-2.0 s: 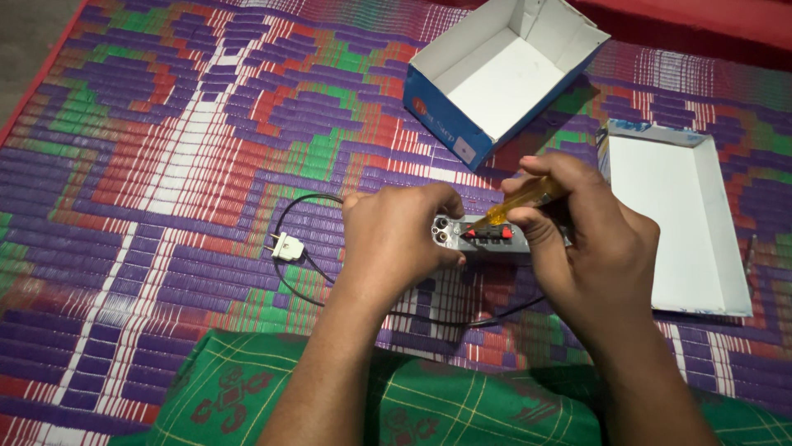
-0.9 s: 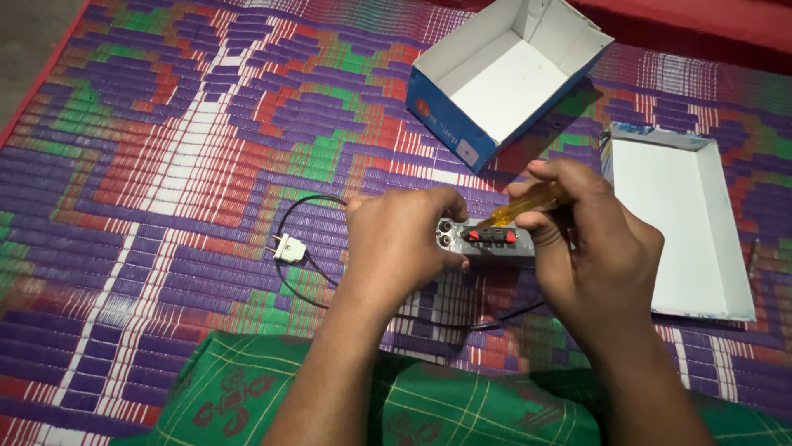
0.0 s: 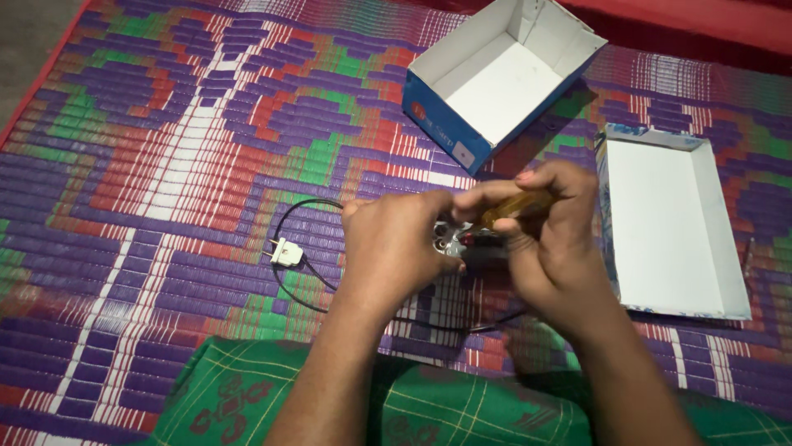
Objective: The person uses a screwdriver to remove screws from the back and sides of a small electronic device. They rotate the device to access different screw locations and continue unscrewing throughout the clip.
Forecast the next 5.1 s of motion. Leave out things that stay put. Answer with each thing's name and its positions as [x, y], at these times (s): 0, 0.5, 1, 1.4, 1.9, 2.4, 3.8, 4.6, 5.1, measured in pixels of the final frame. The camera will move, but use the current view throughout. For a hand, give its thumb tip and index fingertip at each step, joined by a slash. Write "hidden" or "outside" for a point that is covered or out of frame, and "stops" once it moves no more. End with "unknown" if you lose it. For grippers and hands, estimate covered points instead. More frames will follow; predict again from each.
yellow-handled screwdriver: [510, 209] [514, 213] [524, 215] [524, 223] [527, 264] [536, 249] hidden hidden hidden
small silver electronic device with power cord: [470, 243] [472, 246] [475, 247] [475, 245] [480, 253] [482, 253] [465, 249] [469, 259] [471, 261]
left hand: [461, 269]/[455, 215] [463, 272]/[453, 221] [465, 273]/[456, 222] [444, 278]/[451, 214] [426, 279]/[439, 221] [420, 261]/[438, 223] [432, 255]/[441, 226] [426, 255]/[442, 231] [424, 260]/[442, 231]
right hand: [495, 213]/[523, 180] [518, 240]/[526, 190] [500, 206]/[552, 186] [535, 223]/[549, 212] [538, 289]/[521, 249] [532, 276]/[510, 233] [514, 251]/[503, 245] [513, 288]/[513, 269] [493, 280]/[500, 279]

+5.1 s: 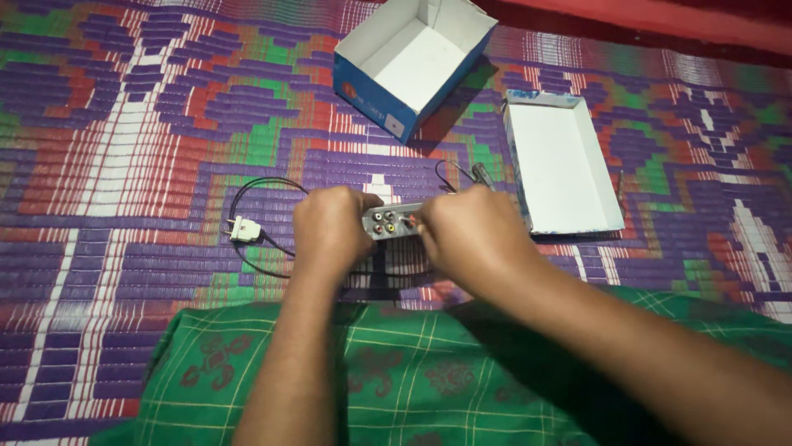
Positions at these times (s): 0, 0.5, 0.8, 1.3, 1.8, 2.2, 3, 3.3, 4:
yellow-handled screwdriver: hidden [480, 212] [493, 202] [492, 167] [498, 165] [506, 158] [491, 164] [488, 167] [483, 175]
left hand: [368, 227]/[380, 200] [367, 233]/[378, 202] [369, 232]/[379, 195] [376, 239]/[382, 198] [379, 239]/[380, 196] stops
right hand: [425, 229]/[431, 229] [479, 219]/[480, 208] [496, 218]/[488, 200] [498, 180]/[494, 161] [509, 166]/[523, 138] [522, 150]/[539, 123] [485, 170]/[509, 127] [482, 172]/[505, 135] [488, 187]/[504, 151]

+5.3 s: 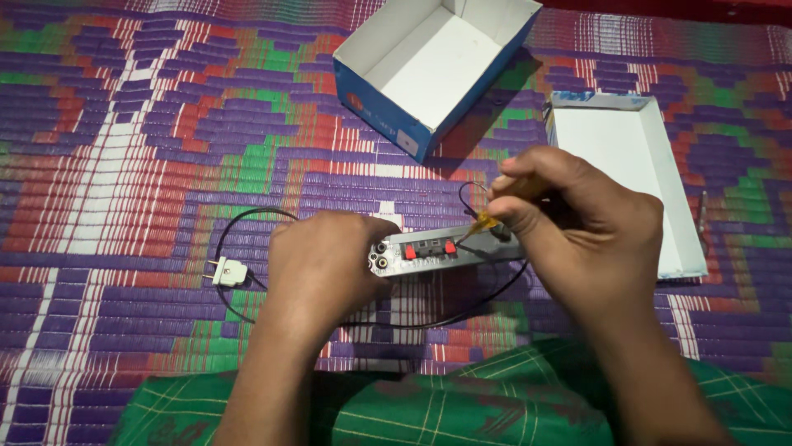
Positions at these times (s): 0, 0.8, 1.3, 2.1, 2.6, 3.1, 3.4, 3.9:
yellow-handled screwdriver: [500, 211] [484, 239] [499, 224] [499, 217] [518, 216] [511, 217] [515, 212] [513, 207]
right hand: [492, 199]/[508, 162] [456, 261]/[462, 223] [492, 216]/[511, 189] [506, 214]/[526, 188] [543, 208]/[568, 201] [551, 223]/[551, 203] [536, 203]/[562, 192] [534, 209]/[552, 163]

